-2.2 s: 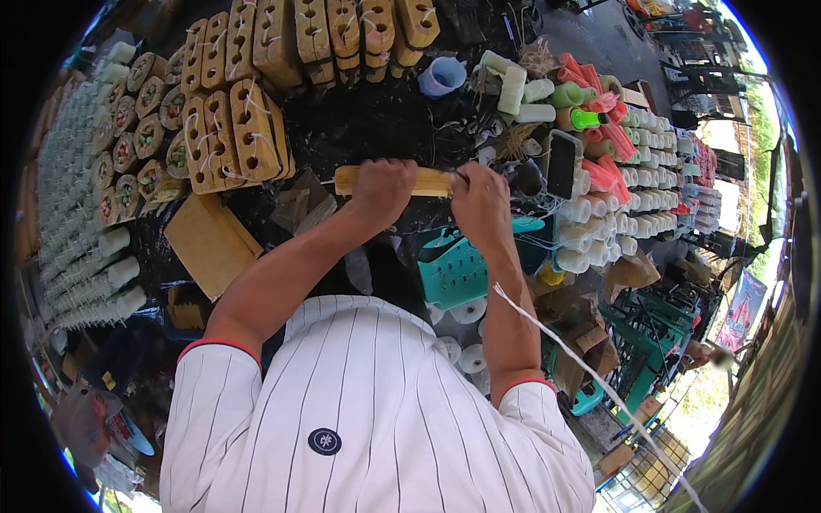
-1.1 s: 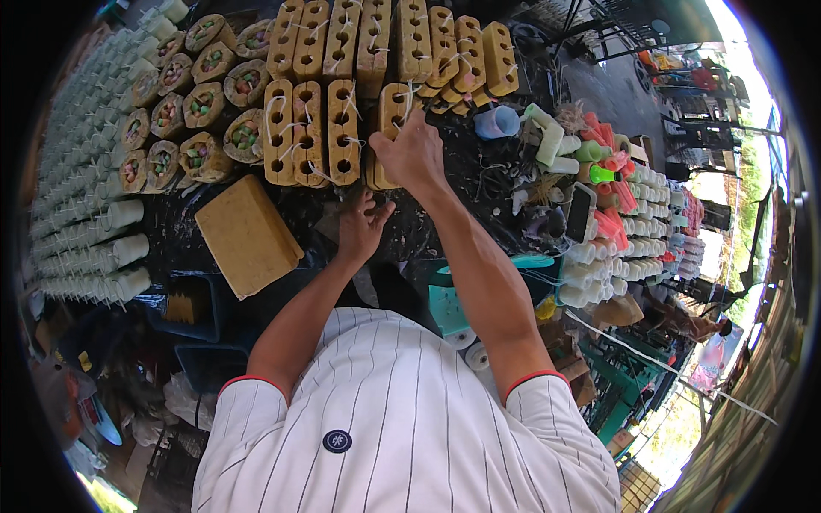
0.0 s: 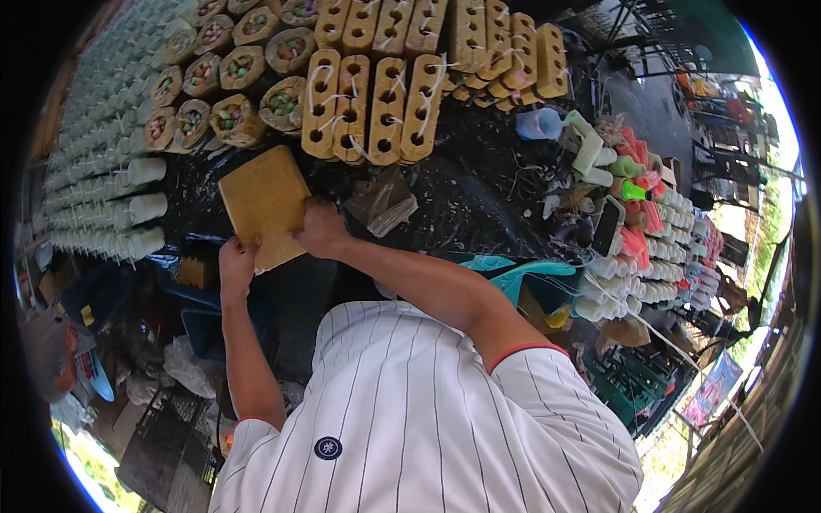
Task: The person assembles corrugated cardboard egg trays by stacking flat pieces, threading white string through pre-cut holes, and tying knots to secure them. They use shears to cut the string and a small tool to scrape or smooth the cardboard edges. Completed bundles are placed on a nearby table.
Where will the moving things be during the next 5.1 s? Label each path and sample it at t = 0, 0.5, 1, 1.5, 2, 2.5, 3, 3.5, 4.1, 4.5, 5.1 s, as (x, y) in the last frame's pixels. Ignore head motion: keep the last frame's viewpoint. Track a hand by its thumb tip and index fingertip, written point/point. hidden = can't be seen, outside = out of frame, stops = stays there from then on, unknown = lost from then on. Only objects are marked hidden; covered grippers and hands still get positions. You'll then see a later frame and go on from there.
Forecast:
yellow grooved mold half: (268, 205) (407, 263) (484, 213) (488, 242) (478, 227) (494, 212) (422, 220) (414, 219) (434, 214) stops
yellow grooved mold half: hidden hidden hidden (509, 280) (504, 257) (499, 235) (493, 214) (490, 211) (499, 217) stops
length of white string: hidden hidden hidden hidden hidden hidden hidden hidden hidden (601, 290) (583, 350)
left hand: (258, 238)/(254, 237) (390, 304)/(376, 292) (457, 238)/(447, 225) (443, 224)/(443, 225) (460, 203)/(452, 194) (489, 192)/(480, 177) (404, 204)/(404, 205) (398, 199)/(379, 210) (437, 250)/(422, 226) (433, 279)/(426, 254) (458, 284)/(460, 257)
right hand: (294, 235)/(312, 207) (430, 296)/(442, 262) (498, 244)/(509, 224) (526, 244)/(514, 224) (498, 257)/(501, 229) (511, 238)/(526, 220) (393, 264)/(404, 242) (505, 252)/(523, 239) (592, 302)/(589, 302) (602, 290)/(606, 303) (570, 366)/(567, 367)

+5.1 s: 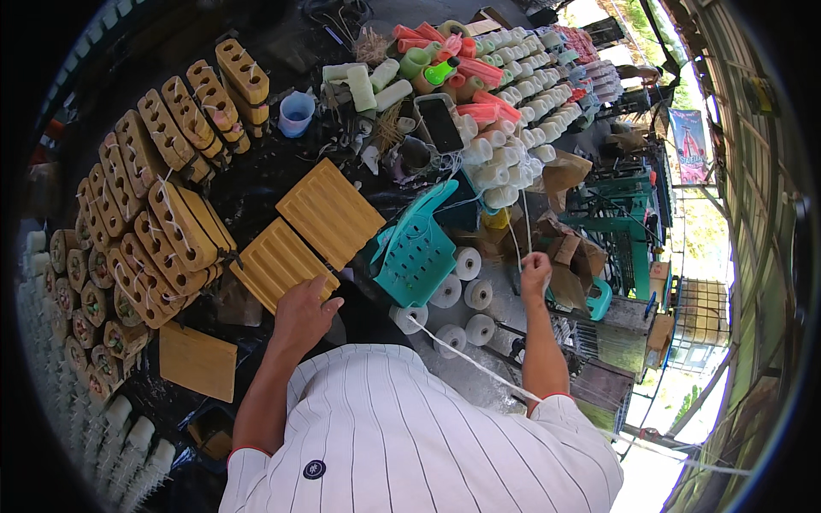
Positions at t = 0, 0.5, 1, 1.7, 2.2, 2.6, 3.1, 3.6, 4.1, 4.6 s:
dark-handled metal shears: hidden hidden hidden hidden hidden hidden hidden hidden (370, 125) (347, 331)
length of white string: (527, 231) (439, 345) (595, 382) (649, 342) (573, 380) (499, 421) (372, 388) (313, 350) (280, 331) (303, 327)
left hand: (338, 303)/(322, 281) (405, 364)/(409, 338) (582, 346)/(588, 339) (774, 343)/(782, 309) (755, 285)/(757, 267) (448, 386)/(434, 354) (305, 361)/(317, 363) (336, 338)/(339, 338) (303, 303)/(304, 308) (295, 283)/(297, 278)
right hand: (529, 254)/(528, 256) (430, 402)/(429, 400) (583, 338)/(579, 336) (590, 285)/(579, 282) (518, 332)/(510, 346) (473, 357)/(471, 364) (408, 347)/(410, 352) (349, 135)/(360, 126) (352, 129)/(375, 133) (395, 351)/(354, 354)

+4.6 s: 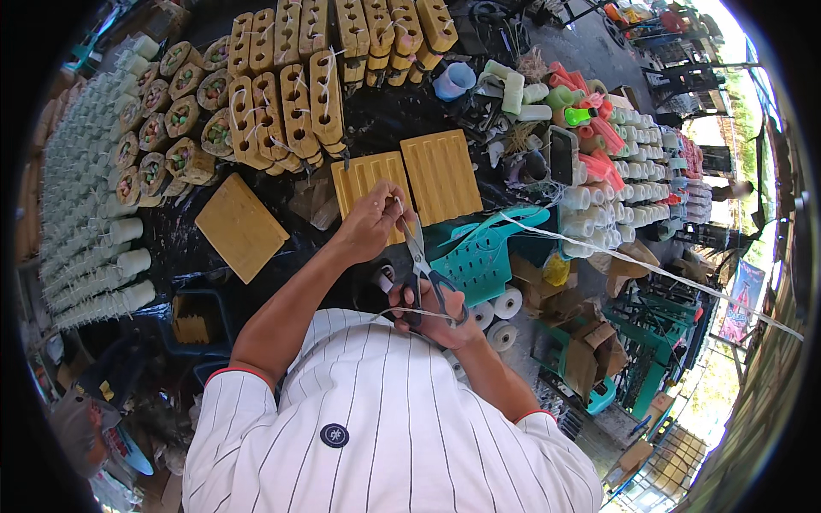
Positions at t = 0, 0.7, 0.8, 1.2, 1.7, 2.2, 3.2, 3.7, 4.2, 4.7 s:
dark-handled metal shears: (422, 265) (439, 233) (477, 191) (465, 122) hidden hidden hidden hidden hidden hidden
length of white string: (405, 224) (399, 263) (412, 250) (459, 161) (459, 161) (459, 161) (437, 230) (459, 192) (424, 126) (434, 165)
length of white string: hidden (381, 215) (377, 229) (372, 201) (299, 205) (189, 171) (200, 169) stops
left hand: (397, 201)/(400, 199) (375, 221)/(377, 200) (373, 228)/(374, 205) (369, 206)/(358, 160) (219, 161)/(202, 124) (143, 216)/(128, 202) (424, 256)/(436, 236) (441, 178)/(454, 177) (410, 76)/(423, 74) (399, 124)/(413, 122)
right hand: (457, 303)/(412, 292) (460, 258)/(426, 251) (460, 193)/(460, 194) (450, 128)/(462, 121) (426, 237)/(425, 243) (458, 365)/(462, 373) (486, 192)/(495, 191) (464, 205)/(454, 209) (430, 164)/(423, 175) (461, 203)/(452, 211)

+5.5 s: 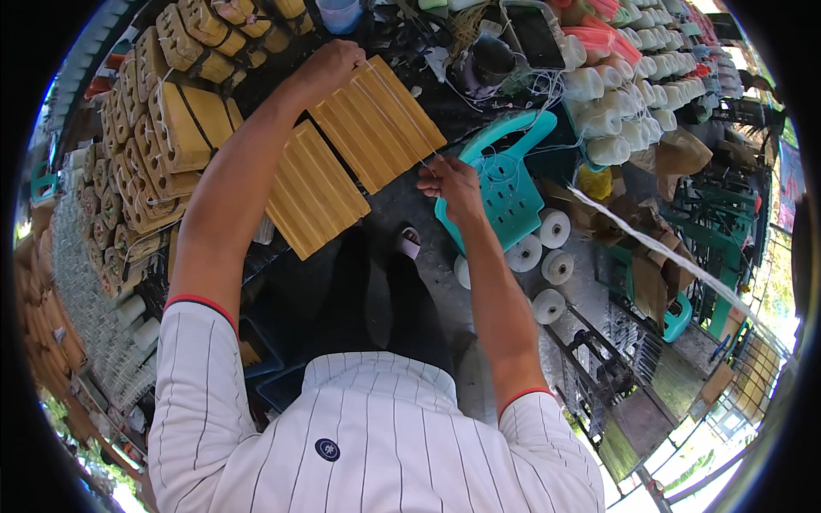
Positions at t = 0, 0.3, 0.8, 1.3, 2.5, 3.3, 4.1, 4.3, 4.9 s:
long white twine strand: (673, 256) (673, 256) (639, 294) hidden hidden hidden hidden hidden hidden
left hand: (354, 63)/(358, 61) (347, 60)/(354, 56) (284, 85)/(284, 66) (151, 143)/(128, 84) unknown
right hand: (436, 155)/(427, 163) (428, 163)/(443, 156) (692, 474)/(704, 450) unknown

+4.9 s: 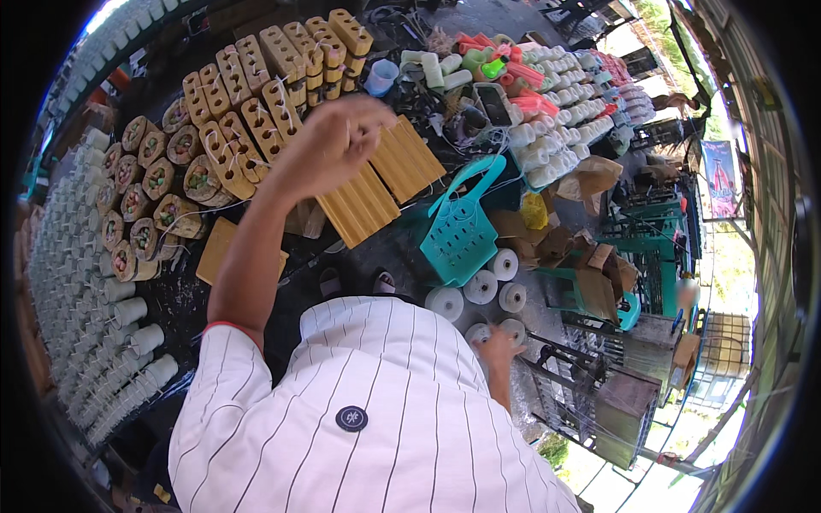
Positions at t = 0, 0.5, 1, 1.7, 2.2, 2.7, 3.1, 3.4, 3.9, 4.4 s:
length of white string: hidden hidden hidden (215, 215) (232, 195) (354, 80) (359, 109) (404, 201) (392, 169) (389, 174)
left hand: (373, 141)/(386, 127) (358, 241)/(357, 230) (390, 172)/(391, 164) (195, 220)/(197, 207) (209, 200)/(215, 192) (294, 40)/(330, 29) (332, 72)/(352, 62) (377, 168)/(383, 167) (364, 142)/(367, 138) (362, 139)/(361, 137)
right hand: (488, 340)/(505, 329) (445, 225)/(451, 220) (434, 203)/(436, 196) (317, 269)/(312, 256) (245, 211)/(237, 213) (378, 127)/(359, 139) (392, 162)/(383, 176) (425, 223)/(420, 230) (419, 206)/(417, 212) (418, 206)/(416, 214)

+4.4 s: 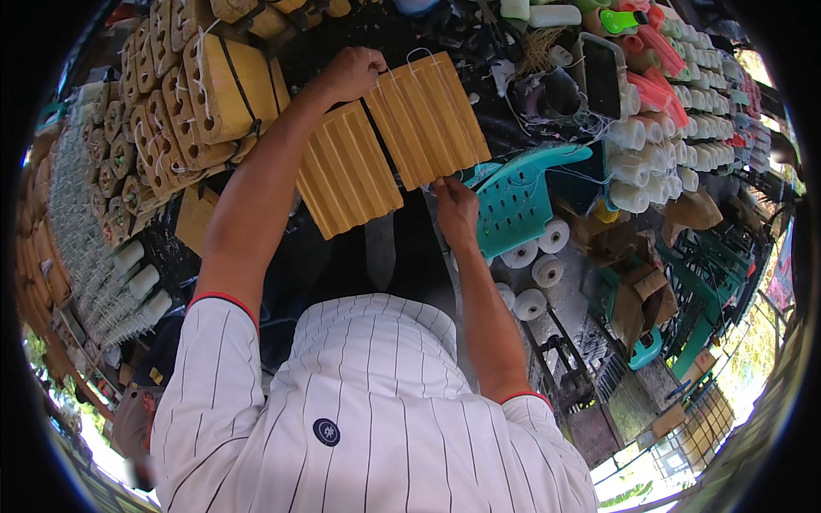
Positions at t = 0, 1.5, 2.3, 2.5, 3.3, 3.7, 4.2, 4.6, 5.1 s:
left hand: (378, 71)/(380, 66) (393, 70)/(370, 52) (381, 69)/(365, 55) (376, 75)/(366, 55) (383, 68)/(362, 58) (397, 66)/(362, 59) (409, 66)/(401, 55) (413, 59)/(405, 55) (415, 54)/(404, 53)
right hand: (440, 179)/(438, 184) (439, 189)/(449, 184) (438, 191)/(446, 185) (426, 191)/(432, 188) (423, 193)/(426, 187) (422, 204)/(434, 192) (454, 181)/(462, 175) stops

